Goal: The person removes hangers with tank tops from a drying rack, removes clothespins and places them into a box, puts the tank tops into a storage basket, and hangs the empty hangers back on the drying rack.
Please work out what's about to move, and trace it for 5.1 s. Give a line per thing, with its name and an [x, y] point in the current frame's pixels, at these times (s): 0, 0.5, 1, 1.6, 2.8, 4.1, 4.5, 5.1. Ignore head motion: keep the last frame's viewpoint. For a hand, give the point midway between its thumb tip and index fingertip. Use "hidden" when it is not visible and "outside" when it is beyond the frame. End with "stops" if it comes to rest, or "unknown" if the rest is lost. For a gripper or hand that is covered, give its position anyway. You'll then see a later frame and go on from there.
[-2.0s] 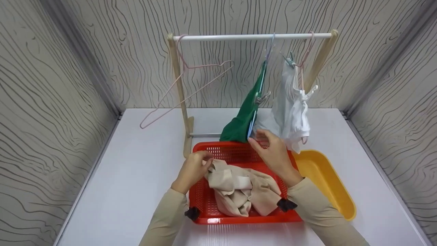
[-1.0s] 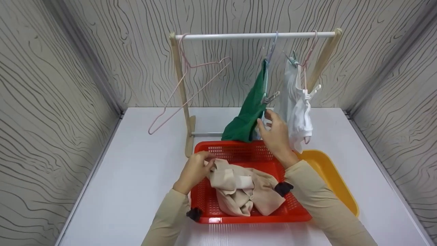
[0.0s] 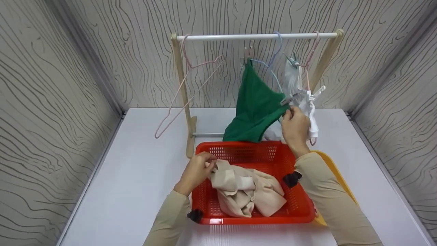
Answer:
green tank top: [256, 109] [255, 109] [247, 105] [245, 107] [245, 112] stops
blue wire hanger: [270, 70] [268, 69] [264, 65] [262, 69] [269, 77] [273, 80] [277, 81] [278, 86]
gray clothespin: [290, 98] [290, 99] [286, 99] [285, 106] [291, 119] [294, 125] [297, 126] [298, 128]
dusty pink clothespin: [248, 53] [245, 53] [236, 48] [233, 48] [235, 53] [236, 54] [244, 54] [248, 61]
left hand: [221, 167] [222, 167] [223, 167] [223, 168] [238, 153] [239, 143] [230, 135] [231, 127]
right hand: [293, 114] [293, 115] [286, 116] [286, 122] [291, 136] [292, 141] [295, 141] [297, 144]

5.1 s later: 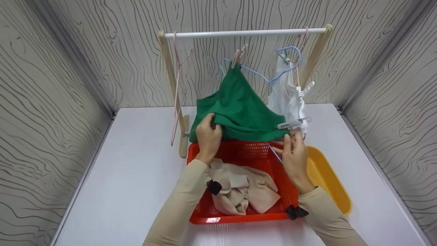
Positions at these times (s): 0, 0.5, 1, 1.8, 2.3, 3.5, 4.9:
green tank top: [239, 113] [241, 134] [240, 134] [241, 136] [240, 136] [247, 137] [250, 151]
blue wire hanger: [270, 83] [256, 91] [255, 94] [254, 95] [254, 95] [258, 95] [245, 113]
gray clothespin: [290, 124] [288, 125] [288, 127] [288, 127] [288, 127] [291, 127] [288, 134]
dusty pink clothespin: [238, 57] [222, 75] [220, 76] [220, 76] [219, 77] [223, 77] [203, 105]
left hand: [223, 125] [241, 172] [241, 173] [217, 148] [215, 145] [220, 139] [252, 168]
right hand: [289, 140] [291, 142] [291, 143] [291, 144] [291, 144] [294, 144] [293, 151]

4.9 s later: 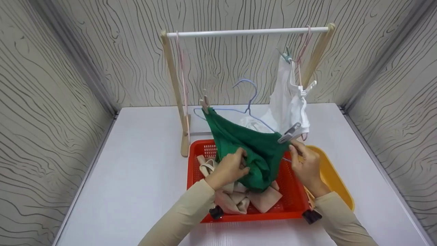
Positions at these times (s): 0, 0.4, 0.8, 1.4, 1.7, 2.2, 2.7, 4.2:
green tank top: [251, 150] [253, 151] [248, 161] [250, 164] [250, 164] [250, 164] [251, 165] [255, 171]
blue wire hanger: [247, 112] [251, 114] [243, 124] [245, 128] [247, 129] [250, 128] [252, 131] [262, 142]
gray clothespin: [290, 133] [293, 135] [286, 140] [286, 144] [288, 145] [291, 145] [293, 148] [303, 152]
dusty pink clothespin: [205, 104] [208, 104] [202, 120] [205, 122] [206, 123] [208, 122] [208, 125] [207, 138]
left hand: [253, 167] [257, 167] [253, 187] [250, 180] [246, 177] [228, 160] [213, 150] [213, 152]
right hand: [295, 150] [298, 151] [294, 156] [294, 160] [295, 160] [298, 160] [300, 162] [308, 165]

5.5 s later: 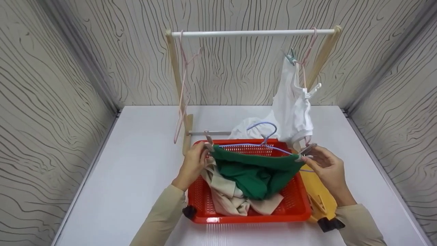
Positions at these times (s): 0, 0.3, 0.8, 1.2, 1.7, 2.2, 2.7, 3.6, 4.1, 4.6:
gray clothespin: [305, 153] [307, 153] [310, 155] [314, 154] [318, 156] [325, 162] [327, 172] [321, 182] [317, 183] [310, 184]
right hand: [311, 159] [311, 161] [310, 164] [316, 162] [320, 164] [327, 169] [327, 177] [320, 188] stops

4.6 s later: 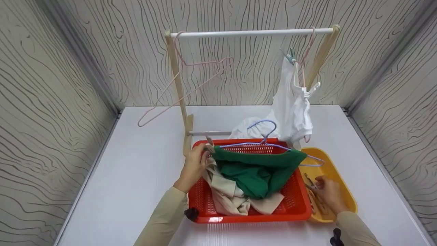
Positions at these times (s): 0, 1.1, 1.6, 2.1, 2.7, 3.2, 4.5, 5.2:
green tank top: [258, 171] [258, 170] [259, 170] [258, 171] [252, 172] [245, 174] [252, 177] [244, 180]
right hand: [319, 190] [315, 182] [302, 178] [288, 177] [267, 170] [249, 165] [217, 149] [213, 151]

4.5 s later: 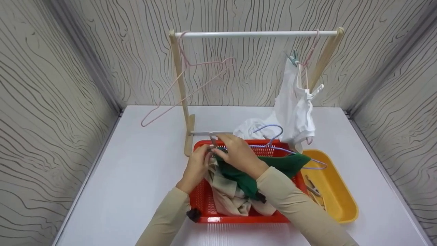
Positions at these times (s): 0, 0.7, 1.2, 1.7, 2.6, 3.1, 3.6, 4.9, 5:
green tank top: [253, 178] [245, 181] [244, 181] [244, 182] [271, 168] [272, 168] [271, 168] [251, 172] [252, 172]
dusty pink clothespin: [213, 141] [213, 142] [215, 148] [213, 150] [209, 154] [213, 155] [222, 157] [261, 163] [265, 163]
right hand: [219, 149] [215, 151] [215, 154] [215, 155] [211, 158] [214, 163] [222, 167] [263, 173] [267, 173]

